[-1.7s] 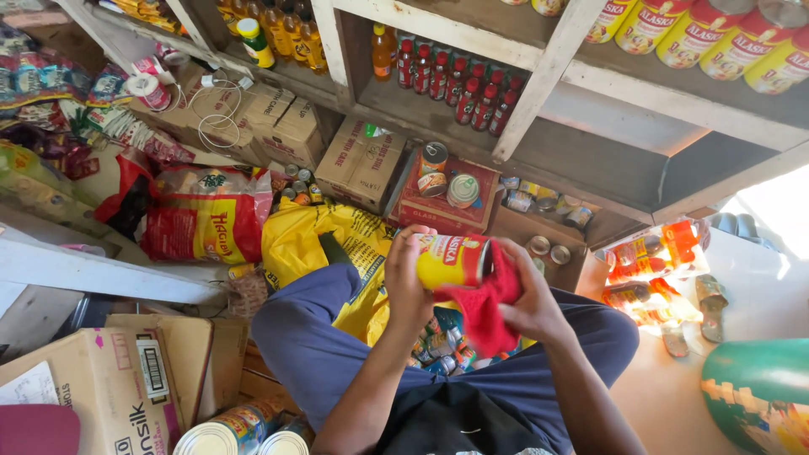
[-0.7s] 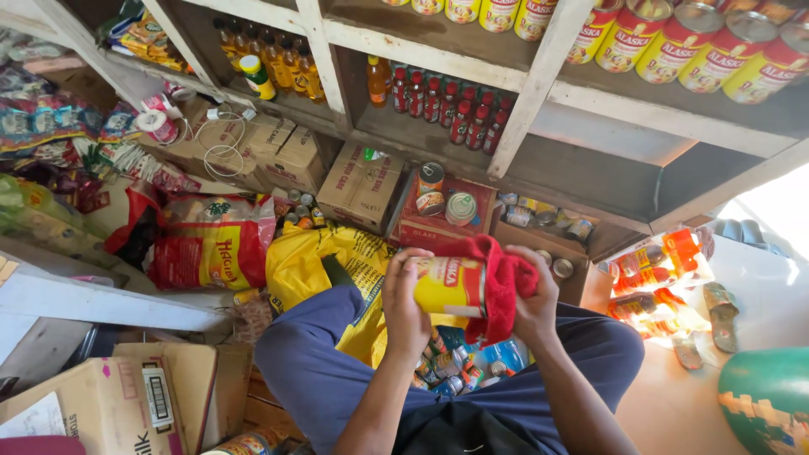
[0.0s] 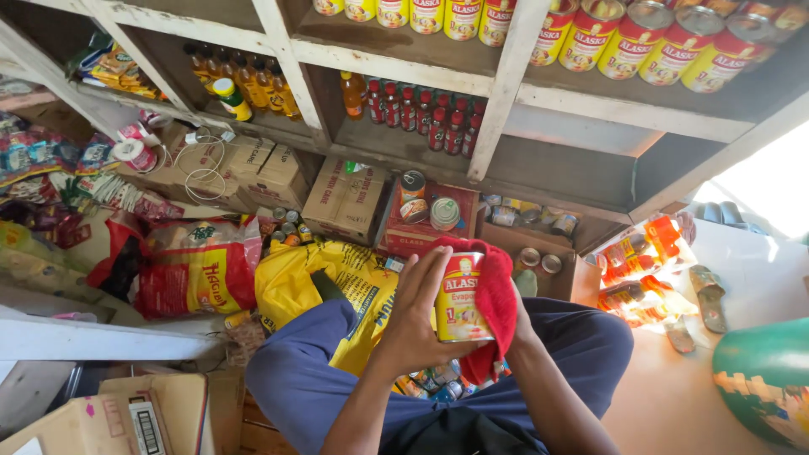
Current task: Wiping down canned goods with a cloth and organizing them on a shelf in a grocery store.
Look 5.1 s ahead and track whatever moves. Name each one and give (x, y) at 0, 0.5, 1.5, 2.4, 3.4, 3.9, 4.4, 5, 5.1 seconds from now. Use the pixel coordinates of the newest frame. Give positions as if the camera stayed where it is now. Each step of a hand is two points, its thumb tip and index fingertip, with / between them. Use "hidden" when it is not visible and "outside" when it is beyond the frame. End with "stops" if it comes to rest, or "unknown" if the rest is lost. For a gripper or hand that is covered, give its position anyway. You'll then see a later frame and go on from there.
red and yellow Alaska milk can: (463, 298) (461, 303) (491, 308) (457, 271) (433, 264) (447, 271) (448, 277) (462, 286) (457, 284)
red cloth: (496, 301) (498, 315) (531, 327) (485, 291) (479, 282) (488, 291) (485, 299) (497, 330) (495, 332)
left hand: (483, 342)/(442, 245) (475, 339)/(469, 267) (484, 356)/(468, 273) (467, 321)/(444, 248) (455, 296)/(407, 238) (459, 284)/(419, 244) (457, 283)/(419, 255) (475, 302)/(434, 263) (477, 300)/(440, 261)
right hand: (501, 268)/(475, 254) (473, 295)/(470, 263) (495, 283)/(479, 266) (486, 286)/(480, 259) (476, 292)/(481, 273) (464, 299)/(486, 263) (468, 307)/(485, 268) (494, 280)/(463, 268) (493, 283)/(468, 269)

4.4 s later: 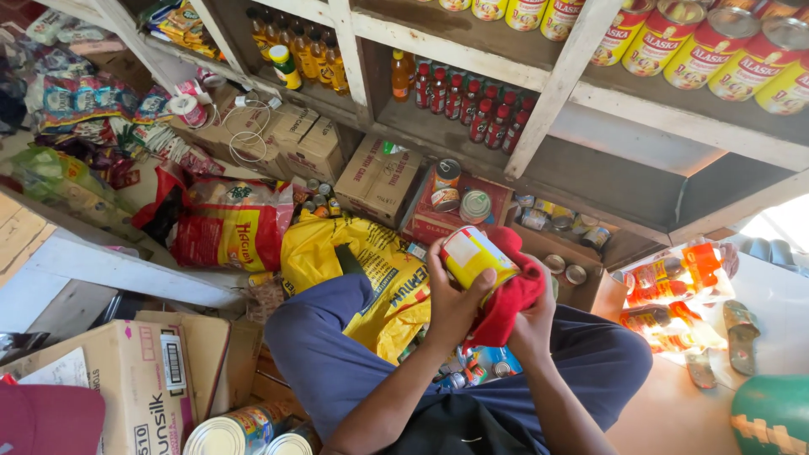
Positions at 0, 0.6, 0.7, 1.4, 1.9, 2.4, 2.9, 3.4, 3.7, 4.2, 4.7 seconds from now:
red and yellow Alaska milk can: (478, 263) (490, 273) (485, 271) (476, 285) (485, 302) (479, 271) (466, 260) (467, 261) (472, 272) (473, 290) (466, 290)
red cloth: (511, 291) (519, 324) (516, 325) (509, 313) (522, 327) (503, 324) (497, 281) (500, 279) (510, 273) (500, 271) (497, 280)
left hand: (486, 269)/(451, 237) (502, 290)/(467, 245) (504, 288)/(473, 244) (483, 277)/(469, 260) (485, 287)/(471, 273) (480, 265)/(460, 232) (471, 260)/(463, 230) (444, 254)/(459, 233) (455, 272)/(458, 234) (479, 293)/(475, 255) (481, 298)/(474, 260)
right hand: (493, 296)/(516, 260) (523, 273)/(492, 257) (520, 277)/(496, 259) (494, 290)/(487, 268) (502, 310)/(500, 283) (500, 297)/(492, 277) (480, 267)/(481, 238) (472, 294)/(499, 242) (506, 264)/(497, 229) (488, 264)/(487, 243) (483, 283)/(478, 245)

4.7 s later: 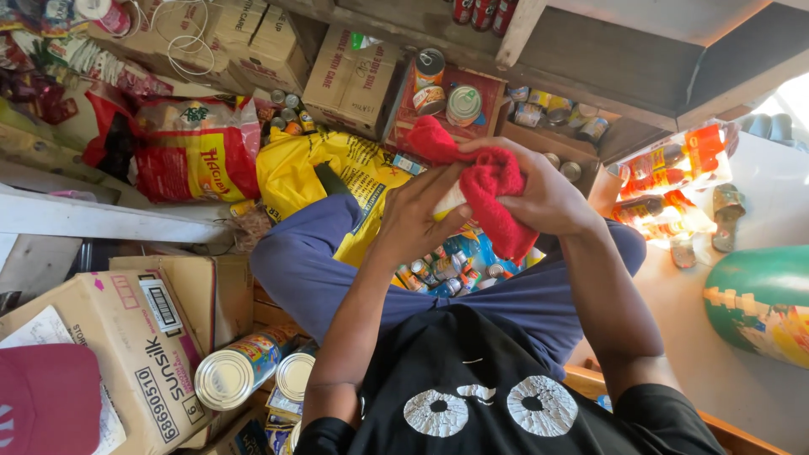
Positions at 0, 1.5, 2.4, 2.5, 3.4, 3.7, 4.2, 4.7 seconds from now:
red and yellow Alaska milk can: (455, 202) (468, 197) (439, 171) (460, 181) (406, 153) (452, 170) (433, 180) (412, 155)
red cloth: (490, 187) (513, 194) (465, 247) (486, 244) (478, 232) (505, 208) (491, 195) (448, 174)
left hand: (472, 210)/(462, 166) (466, 183)/(454, 153) (436, 187)/(431, 127) (437, 198)/(434, 134) (349, 134)/(390, 117) (412, 176)/(432, 129) (382, 159)/(405, 128) (375, 134)/(384, 113)
right hand: (475, 193)/(466, 147) (472, 223)/(469, 141) (448, 256)/(488, 163) (457, 254)/(495, 149) (478, 216)/(490, 175) (479, 191)/(500, 164) (459, 183)/(484, 158) (423, 162)/(447, 104)

